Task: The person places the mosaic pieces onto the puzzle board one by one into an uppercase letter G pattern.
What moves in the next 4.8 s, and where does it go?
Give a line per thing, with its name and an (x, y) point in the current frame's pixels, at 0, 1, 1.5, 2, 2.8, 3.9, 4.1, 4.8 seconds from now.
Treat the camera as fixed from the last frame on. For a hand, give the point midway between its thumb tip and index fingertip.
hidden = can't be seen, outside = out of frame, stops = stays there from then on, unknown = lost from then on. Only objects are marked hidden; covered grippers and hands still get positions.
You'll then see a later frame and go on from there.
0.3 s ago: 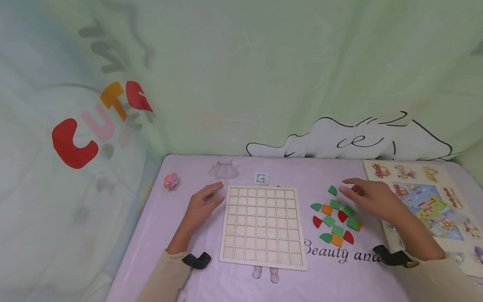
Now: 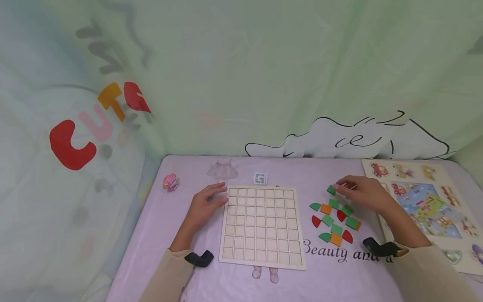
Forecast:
green quarter-circle mosaic piece: (331, 190) (328, 193) (328, 193) (328, 193) (304, 189) (275, 197) stops
left hand: (238, 194) (244, 208) (245, 207) (246, 205) (246, 203) stops
right hand: (345, 188) (337, 194) (338, 196) (338, 195) (314, 190) (287, 195) (287, 197) (285, 199)

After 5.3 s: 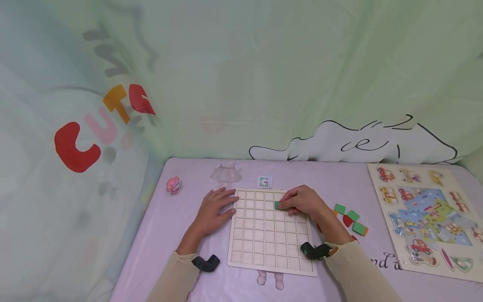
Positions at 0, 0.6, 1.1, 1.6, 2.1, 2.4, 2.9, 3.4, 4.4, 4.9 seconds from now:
orange square mosaic piece: (332, 215) (332, 215) (332, 215) (332, 215) (332, 215) (332, 215) (331, 214) (331, 214) (332, 214) (318, 203)
right hand: (290, 205) (291, 206) (291, 206) (291, 204) (313, 199) (330, 204) (337, 210) (339, 212) (342, 212) (328, 202)

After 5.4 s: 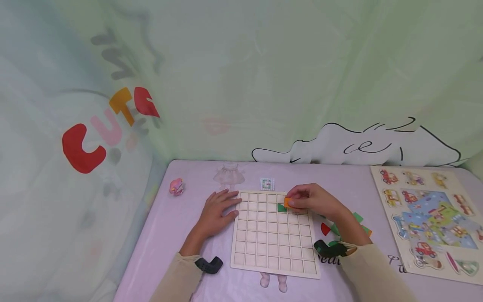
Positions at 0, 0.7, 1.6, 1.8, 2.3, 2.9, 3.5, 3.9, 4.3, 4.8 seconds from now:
orange square mosaic piece: (288, 202) (272, 202) (272, 207) stops
right hand: (299, 201) (284, 199) (284, 205) (284, 205) (284, 205) (285, 205) (285, 205) (284, 205) (285, 205) (306, 201)

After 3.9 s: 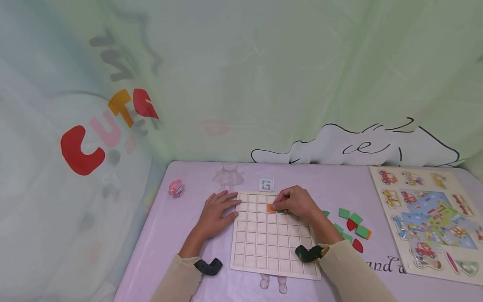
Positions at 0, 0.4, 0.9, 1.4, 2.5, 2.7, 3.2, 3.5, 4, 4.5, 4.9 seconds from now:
green square mosaic piece: (344, 214) (344, 214) (344, 214) (344, 214) (344, 213) (344, 213) (345, 213) (344, 213) (337, 202) (301, 200) (280, 204)
right hand: (284, 206) (285, 205) (305, 201) (348, 206) (355, 213) (355, 214) (357, 213) (357, 213) (345, 202) (310, 199) (292, 201)

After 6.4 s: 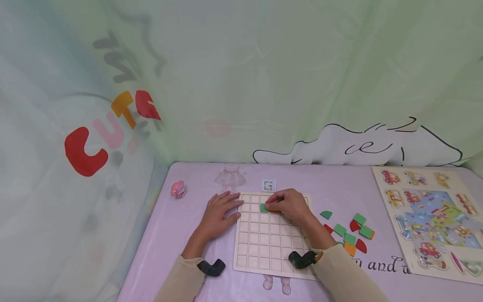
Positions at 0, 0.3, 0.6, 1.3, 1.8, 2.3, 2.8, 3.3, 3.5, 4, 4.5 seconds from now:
right hand: (277, 205) (277, 205) (277, 205) (278, 205) (278, 205) (289, 201) (325, 202) (334, 213) stops

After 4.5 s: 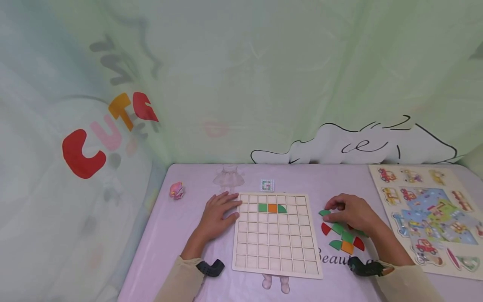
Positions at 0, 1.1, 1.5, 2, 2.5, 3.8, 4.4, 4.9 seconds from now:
green quarter-circle mosaic piece: (325, 213) (311, 197) (278, 202) (259, 204) (255, 206) stops
right hand: (334, 214) (320, 196) (288, 200) (271, 203) (268, 202) (265, 205) (266, 205) (283, 195)

